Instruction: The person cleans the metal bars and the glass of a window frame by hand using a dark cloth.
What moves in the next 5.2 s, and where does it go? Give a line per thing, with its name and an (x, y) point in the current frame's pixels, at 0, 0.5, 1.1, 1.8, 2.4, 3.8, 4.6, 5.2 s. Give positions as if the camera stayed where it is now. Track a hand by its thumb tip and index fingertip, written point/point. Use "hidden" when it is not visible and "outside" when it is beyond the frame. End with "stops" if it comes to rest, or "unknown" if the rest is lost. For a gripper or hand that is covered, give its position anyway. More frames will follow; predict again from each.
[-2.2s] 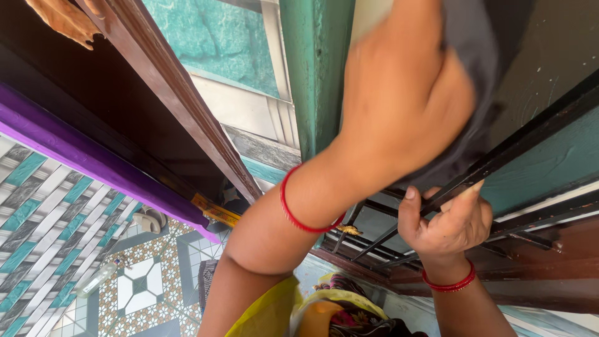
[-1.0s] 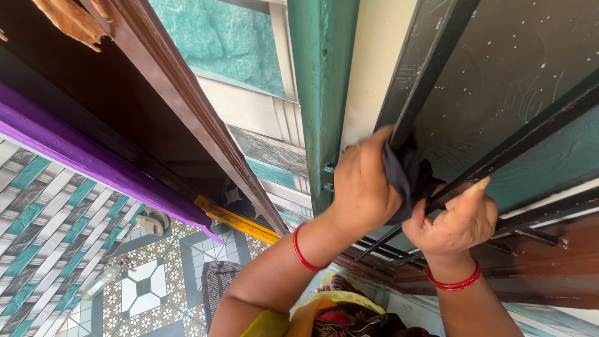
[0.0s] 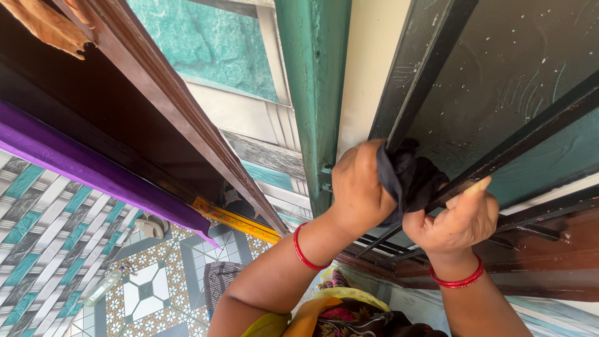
dark cloth: (410, 178) (461, 87) (437, 126) (409, 167) (440, 98) (469, 86) (404, 186) (400, 293)
left hand: (403, 160)/(389, 143) (421, 94)/(424, 37) (431, 101)/(423, 81) (400, 145)/(391, 118) (442, 73)/(426, 35) (431, 50)/outside (381, 186)/(373, 163) (422, 301)/(414, 268)
right hand: (414, 188)/(489, 176) (421, 187)/(490, 175) (412, 182)/(490, 177) (407, 187)/(486, 178) (418, 189)/(483, 178) (417, 187)/(483, 179) (418, 191)/(485, 187) (509, 249)/(571, 245)

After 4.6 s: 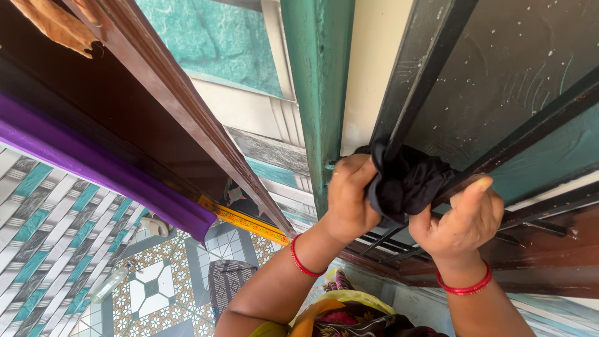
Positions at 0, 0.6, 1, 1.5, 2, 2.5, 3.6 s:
dark cloth: (407, 181) (405, 288) (418, 227) (467, 187) (537, 162) (549, 149) (416, 225)
left hand: (384, 181)/(374, 157) (428, 297)/(419, 263) (434, 211)/(410, 188) (466, 188)/(460, 169) (503, 144)/(529, 89) (513, 123)/(538, 74) (401, 243)/(412, 238)
right hand: (420, 185)/(490, 179) (515, 241)/(580, 235) (502, 266)/(524, 243) (485, 202)/(585, 205) (458, 203)/(568, 212) (466, 203)/(570, 212) (422, 264)/(419, 249)

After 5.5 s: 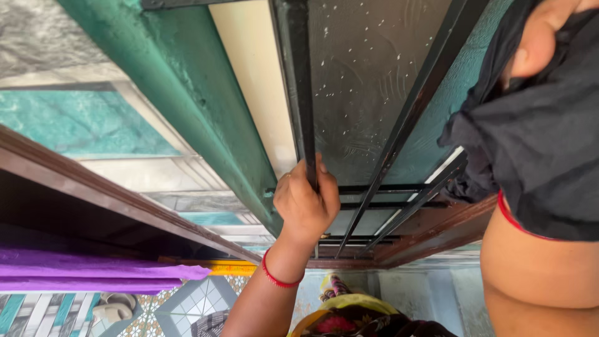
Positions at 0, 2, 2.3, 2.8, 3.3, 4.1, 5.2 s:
dark cloth: (538, 136) (461, 194) (517, 157) (468, 187) (465, 187) (448, 203) (452, 202)
right hand: outside (439, 154)/(437, 133) (523, 81)/(507, 71) (467, 126)/(451, 132) (446, 121)/(433, 146) (434, 146)/(419, 150) (443, 155)/(447, 137)

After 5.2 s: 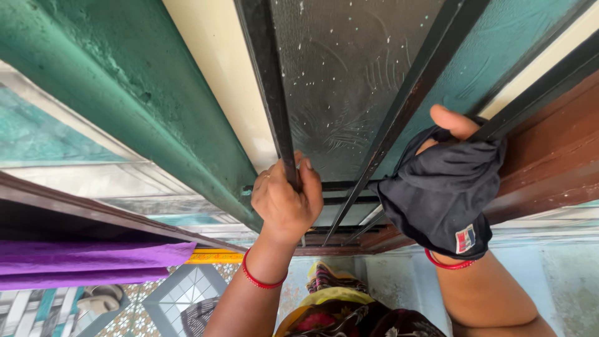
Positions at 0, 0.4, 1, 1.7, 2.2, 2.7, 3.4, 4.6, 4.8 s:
dark cloth: (442, 192) (516, 140) (456, 179) (426, 212) (435, 222) (455, 243) (428, 219) (383, 225) (392, 226)
right hand: (433, 143)/(437, 122) (495, 70)/(492, 52) (433, 124)/(439, 92) (422, 159)/(430, 132) (399, 197)/(410, 192) (415, 228)/(420, 212) (388, 192)/(403, 171) (353, 200)/(360, 190) (358, 207)/(362, 196)

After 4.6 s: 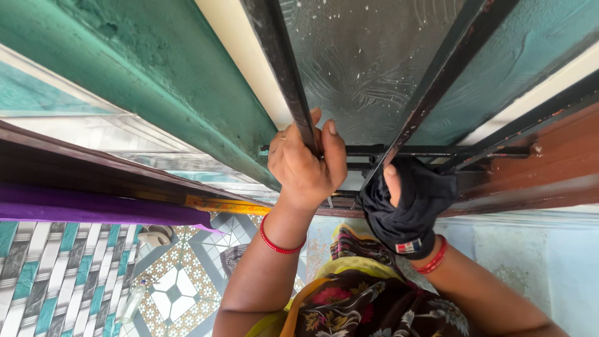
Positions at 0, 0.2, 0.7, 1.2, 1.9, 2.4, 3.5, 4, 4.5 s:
dark cloth: (412, 204) (422, 206) (438, 217) (388, 198) (386, 204) (389, 201) (408, 158) (399, 181) (481, 63)
left hand: (330, 120)/(309, 109) (328, 121)/(305, 112) (323, 123)/(302, 112) (326, 124)/(304, 119) (321, 122)/(299, 114) (321, 125)/(300, 115) (316, 129)/(297, 114) (316, 130)/(294, 116) (316, 139)/(292, 124)
right hand: (379, 173)/(389, 163) (384, 181)/(390, 169) (388, 209)/(395, 178) (336, 178)/(341, 151) (362, 187)/(376, 171) (368, 170)/(394, 167) (404, 82)/(440, 54) (384, 114)/(418, 81) (387, 14)/outside

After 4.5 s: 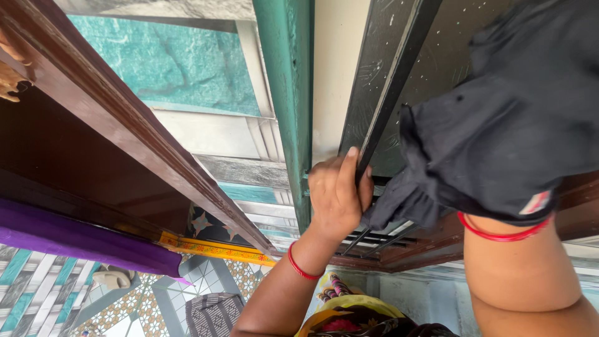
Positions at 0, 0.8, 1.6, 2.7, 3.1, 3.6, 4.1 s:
dark cloth: (501, 126) (402, 252) (309, 191) (369, 165) (402, 45) (362, 167) (356, 197)
left hand: (365, 168)/(354, 152) (363, 239)/(369, 223) (268, 182)/(293, 145) (398, 159)/(392, 138) (412, 59)/(414, 31) (394, 161)/(396, 143) (351, 188)/(349, 181)
right hand: (434, 86)/(465, 58) (364, 239)/(372, 216) (425, 203)/(427, 196) (420, 197)/(417, 191) (418, 196)/(413, 195) (416, 197)/(411, 197) (417, 201)/(410, 199)

